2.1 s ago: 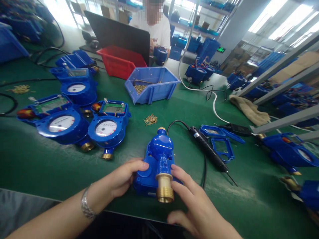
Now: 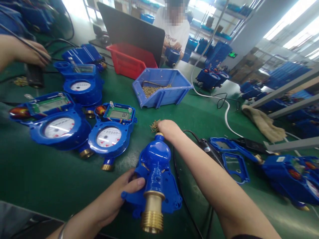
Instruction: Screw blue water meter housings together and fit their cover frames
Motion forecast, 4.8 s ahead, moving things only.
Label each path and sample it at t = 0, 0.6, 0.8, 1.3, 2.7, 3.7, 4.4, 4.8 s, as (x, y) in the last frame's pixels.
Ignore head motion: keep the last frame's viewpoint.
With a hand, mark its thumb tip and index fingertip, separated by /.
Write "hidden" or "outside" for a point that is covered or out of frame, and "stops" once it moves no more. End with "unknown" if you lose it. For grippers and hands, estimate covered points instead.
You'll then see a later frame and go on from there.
blue water meter with brass fittings: (155, 178) (153, 178) (153, 178) (153, 180) (159, 173) (158, 173) (164, 182) (167, 183)
black electric screwdriver: (212, 154) (212, 154) (212, 154) (212, 154) (212, 154) (212, 154) outside (282, 166)
pinch of small brass screws: (158, 125) (170, 173) (168, 172) (178, 206) (199, 205) hidden hidden hidden
left hand: (147, 176)/(153, 168) (147, 177)/(153, 169) (147, 177)/(152, 171) (146, 178)/(151, 177) (154, 174)/(158, 170) (153, 174)/(157, 170) (159, 178)/(164, 176) (162, 179)/(165, 173)
right hand: (154, 129)/(155, 124) (172, 172)/(173, 176) (170, 172)/(168, 177) (180, 208)/(182, 212) (199, 193)/(200, 198) (206, 182)/(203, 174) outside (256, 156)/(272, 136)

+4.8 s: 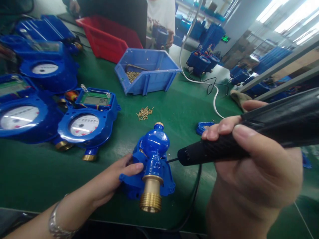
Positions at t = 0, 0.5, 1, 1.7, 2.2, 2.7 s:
blue water meter with brass fittings: (151, 166) (152, 167) (152, 168) (152, 168) (152, 168) (154, 173)
black electric screwdriver: (254, 133) (226, 125) (208, 126) (290, 192) hidden (233, 190)
left hand: (145, 162)/(151, 156) (148, 161)/(149, 154) (148, 165)/(148, 155) (147, 168)/(150, 160) (146, 172)/(149, 157) (147, 172)/(149, 157)
right hand: (231, 126)/(248, 104) (200, 131)/(210, 117) (189, 134)/(198, 124) unknown

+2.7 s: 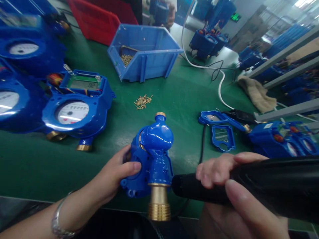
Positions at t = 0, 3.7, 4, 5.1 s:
blue water meter with brass fittings: (152, 163) (172, 154) stops
black electric screwdriver: (254, 186) hidden (281, 138) (219, 112)
left hand: (144, 162)/(147, 147) (160, 141)/(158, 136) (156, 152)/(154, 141) (161, 156)/(162, 142)

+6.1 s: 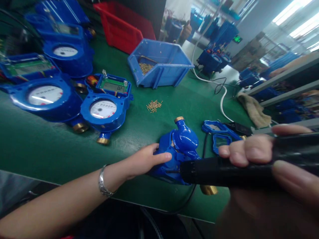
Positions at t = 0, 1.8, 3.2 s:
blue water meter with brass fittings: (178, 154) (175, 155) (187, 176)
black electric screwdriver: (259, 169) (243, 157) (234, 162)
left hand: (174, 155)/(169, 150) (167, 163)/(155, 150) (196, 172)/(202, 159)
right hand: (276, 158)/(276, 128) (227, 139)/(237, 139) (201, 164)/(195, 152)

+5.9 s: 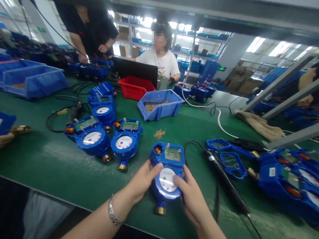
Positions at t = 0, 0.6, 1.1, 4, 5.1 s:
blue water meter with brass fittings: (167, 173) (165, 168) (158, 163) (135, 135) (135, 135)
blue water meter with brass fittings: (91, 136) (92, 135) (71, 129) hidden hidden
blue water meter with brass fittings: (292, 186) hidden hidden (261, 216) (177, 188)
left hand: (166, 166)/(165, 161) (107, 143)/(102, 134) (89, 136)/(81, 128) unknown
right hand: (174, 175)/(177, 159) (171, 165)/(175, 157) (165, 159)/(171, 152) (286, 221)/(270, 201) (174, 167)/(180, 157)

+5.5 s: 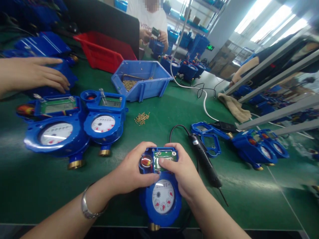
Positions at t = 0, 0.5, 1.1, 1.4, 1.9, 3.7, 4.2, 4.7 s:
blue water meter with brass fittings: (160, 184) (161, 184) (161, 187) (159, 186) (159, 182) (159, 182) (159, 182) (159, 191)
blue cover frame with clear window: (211, 144) (211, 144) (211, 144) (211, 142) (218, 142) (225, 226) (187, 185) (165, 161)
left hand: (159, 174)/(157, 148) (158, 175)/(156, 148) (159, 176)/(155, 149) (156, 178)/(151, 145) (164, 173)/(168, 175) (253, 227)/(230, 220) (181, 230)/(187, 228) (154, 180)/(140, 147)
right hand: (160, 159)/(166, 146) (164, 165)/(167, 145) (169, 173)/(169, 150) (205, 142)/(208, 134) (232, 143)/(231, 138) (223, 210)/(214, 178) unknown

